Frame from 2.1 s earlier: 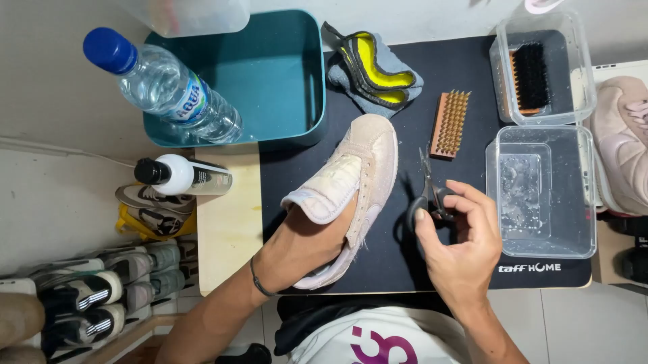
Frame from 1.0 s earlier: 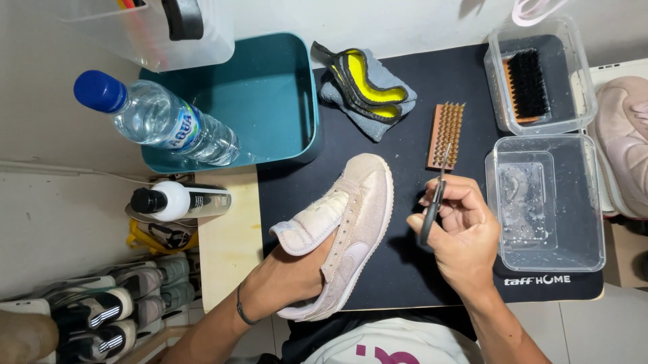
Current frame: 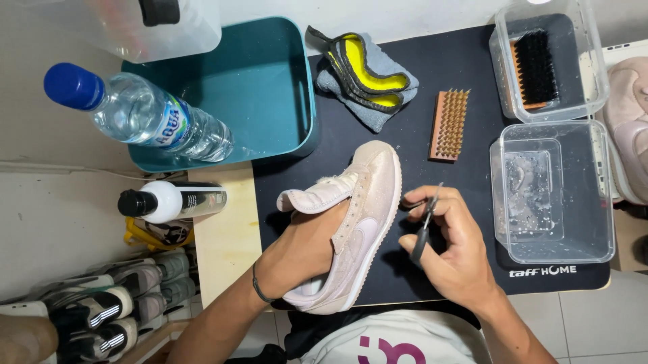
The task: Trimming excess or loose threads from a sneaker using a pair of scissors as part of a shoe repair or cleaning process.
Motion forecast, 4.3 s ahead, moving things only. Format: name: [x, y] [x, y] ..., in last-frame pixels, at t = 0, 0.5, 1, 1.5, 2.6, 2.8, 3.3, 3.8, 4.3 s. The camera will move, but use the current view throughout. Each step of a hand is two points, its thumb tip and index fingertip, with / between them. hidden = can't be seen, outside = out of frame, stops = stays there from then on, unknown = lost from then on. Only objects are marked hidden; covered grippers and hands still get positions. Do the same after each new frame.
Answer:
pale pink laceless sneaker: [352, 222] [352, 202] [347, 213] [348, 214] [352, 217] [352, 218] [354, 217] [354, 222] [358, 225]
black-handled scissors: [426, 220] [418, 218] [407, 230] [402, 231] [401, 236] [402, 237] [404, 237] [409, 241] [410, 241]
left hand: [360, 230]/[368, 215] [367, 212]/[369, 175] [367, 219]/[365, 187] [368, 222]/[365, 193] [374, 231]/[375, 209] [375, 232]/[377, 208] [381, 229]/[383, 209] [375, 233]/[381, 207] [381, 241]/[369, 190]
right hand: [406, 235]/[419, 210] [400, 239]/[434, 232] [393, 248]/[425, 240] [390, 249]/[422, 242] [391, 250]/[424, 248] [391, 249]/[424, 248] [395, 247]/[426, 250] [400, 256]/[429, 248] [403, 254]/[433, 248]

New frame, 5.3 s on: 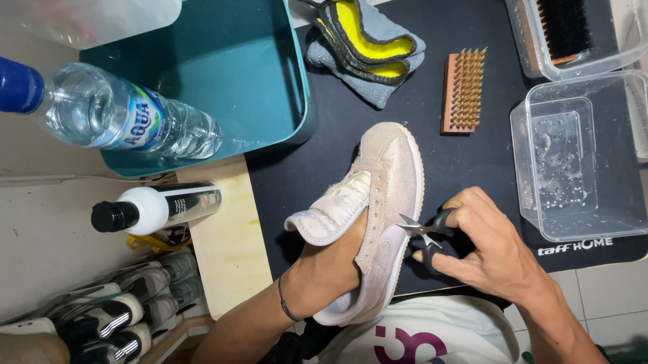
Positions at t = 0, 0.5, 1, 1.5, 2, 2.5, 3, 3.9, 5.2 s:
left hand: [396, 239]/[395, 188] [399, 237]/[389, 179] [396, 237]/[381, 177] [399, 246]/[388, 181] [392, 245]/[394, 187] [394, 246]/[396, 187] [397, 250]/[390, 185] [394, 252]/[387, 184] [393, 244]/[395, 187]
right hand: [418, 254]/[452, 237] [421, 247]/[455, 237] [427, 240]/[458, 237] [426, 253]/[459, 237] [435, 248]/[465, 240] [435, 243]/[459, 238] [425, 255]/[458, 238] [431, 240]/[463, 234] [432, 238]/[455, 231]

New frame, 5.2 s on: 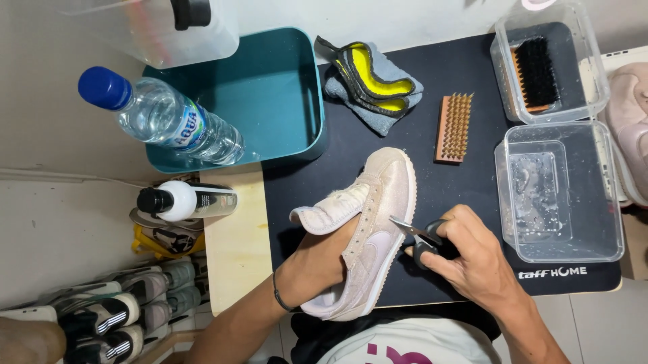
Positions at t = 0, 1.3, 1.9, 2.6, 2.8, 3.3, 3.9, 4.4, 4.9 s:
black-handled scissors: [419, 238] [421, 237] [421, 238] [426, 241] [428, 239] [434, 242] [423, 241] stops
left hand: [385, 244]/[389, 196] [368, 244]/[370, 191] [365, 245]/[371, 198] [358, 243]/[376, 210] [358, 240]/[379, 210] [361, 239]/[383, 208] [345, 240]/[375, 214] [351, 242]/[378, 221] [356, 244]/[387, 223]
right hand: [420, 246]/[440, 241] [423, 246]/[444, 242] [419, 250]/[445, 243] [423, 254]/[449, 249] [431, 251]/[452, 249] [433, 266]/[456, 249] [434, 261]/[448, 246] [438, 261]/[455, 246] [441, 259]/[457, 246]

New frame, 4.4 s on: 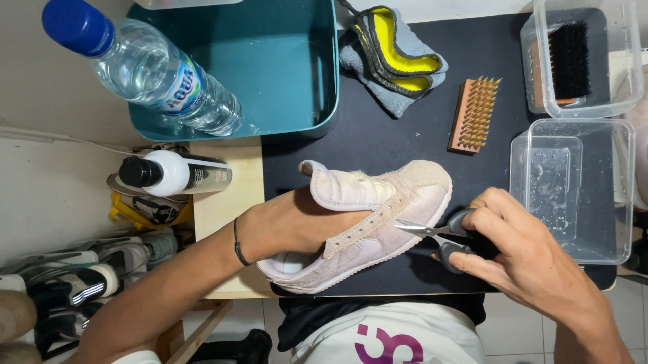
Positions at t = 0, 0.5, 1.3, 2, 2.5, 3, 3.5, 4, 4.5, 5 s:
black-handled scissors: [437, 235] [439, 235] [441, 235] [438, 234] [434, 241] [425, 239] [424, 233] [424, 231] [427, 233] [436, 232]
left hand: [358, 229]/[389, 209] [365, 232]/[400, 212] [365, 232]/[402, 211] [363, 235]/[399, 208] [359, 237]/[370, 215] [363, 236]/[372, 213] [374, 235]/[391, 200] [375, 238]/[393, 185] [376, 235]/[396, 191] [378, 236]/[394, 194]
right hand: [449, 254]/[468, 240] [454, 253]/[471, 240] [451, 256]/[469, 236] [453, 249]/[470, 238] [426, 261]/[453, 246] [427, 255]/[449, 245] [425, 246]/[452, 241] stops

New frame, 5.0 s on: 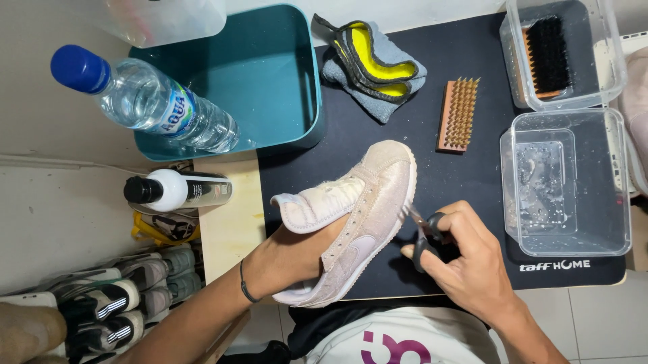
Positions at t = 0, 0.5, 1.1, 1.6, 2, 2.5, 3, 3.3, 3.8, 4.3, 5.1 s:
pale pink laceless sneaker: [350, 220] [363, 218] [367, 221] [367, 220] [366, 220] [373, 228] [372, 225] [366, 224] [368, 234] [368, 234] [362, 224]
black-handled scissors: [422, 232] [450, 172] [442, 151] [451, 140] [455, 164] [468, 190] [455, 220] [462, 209] [483, 192] [483, 190] [459, 208]
left hand: [364, 238]/[377, 197] [376, 273]/[392, 219] [405, 268]/[419, 214] [405, 261]/[417, 210] [402, 258]/[409, 208] [405, 248]/[409, 190] [396, 262]/[396, 204] [393, 253]/[393, 216] [386, 277]/[386, 220] [375, 277]/[390, 221] [372, 253]/[386, 227]
right hand: [415, 246]/[438, 238] [421, 191]/[438, 177] [412, 157]/[430, 152] [413, 142]/[437, 139] [414, 169]/[439, 162] [427, 191]/[436, 180] [400, 233]/[448, 207] [421, 206]/[455, 196] [419, 196]/[464, 179] [425, 187]/[468, 176] [406, 210]/[446, 193]

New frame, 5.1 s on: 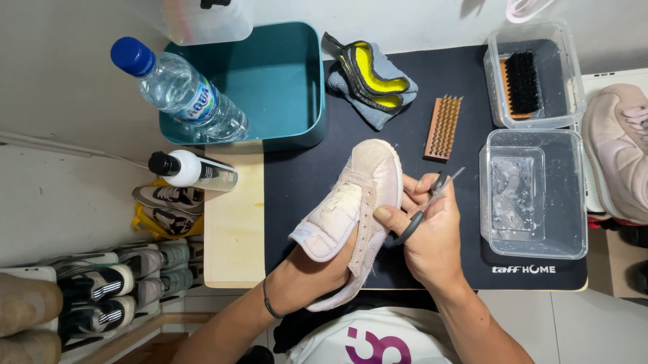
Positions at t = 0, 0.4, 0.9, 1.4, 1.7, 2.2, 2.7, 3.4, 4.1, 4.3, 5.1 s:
pale pink laceless sneaker: [351, 217] [354, 220] [357, 219] [358, 220] [361, 220] [363, 214] [360, 225] [337, 229] [344, 206] [347, 203] [357, 192]
black-handled scissors: [430, 200] [444, 196] [436, 187] [432, 157] [441, 162] [457, 197] [445, 225] [408, 203] [390, 215] [389, 220] [374, 229]
left hand: [358, 244]/[372, 221] [326, 214]/[332, 203] [335, 223]/[338, 216] [347, 241]/[347, 236] [351, 247]/[348, 244] [359, 251]/[365, 241] [338, 240]/[352, 209] [309, 246]/[309, 218] [318, 221]/[327, 197] [321, 215]/[329, 194] [336, 204]/[345, 189]
right hand: [386, 199]/[422, 188] [403, 191]/[428, 188] [402, 180]/[429, 182] [396, 158]/[427, 159] [405, 158]/[432, 162] [410, 199]/[461, 146] [409, 249]/[420, 234] [393, 213]/[427, 218] [388, 228]/[406, 216] [393, 227]/[408, 217] [346, 272]/[377, 206]

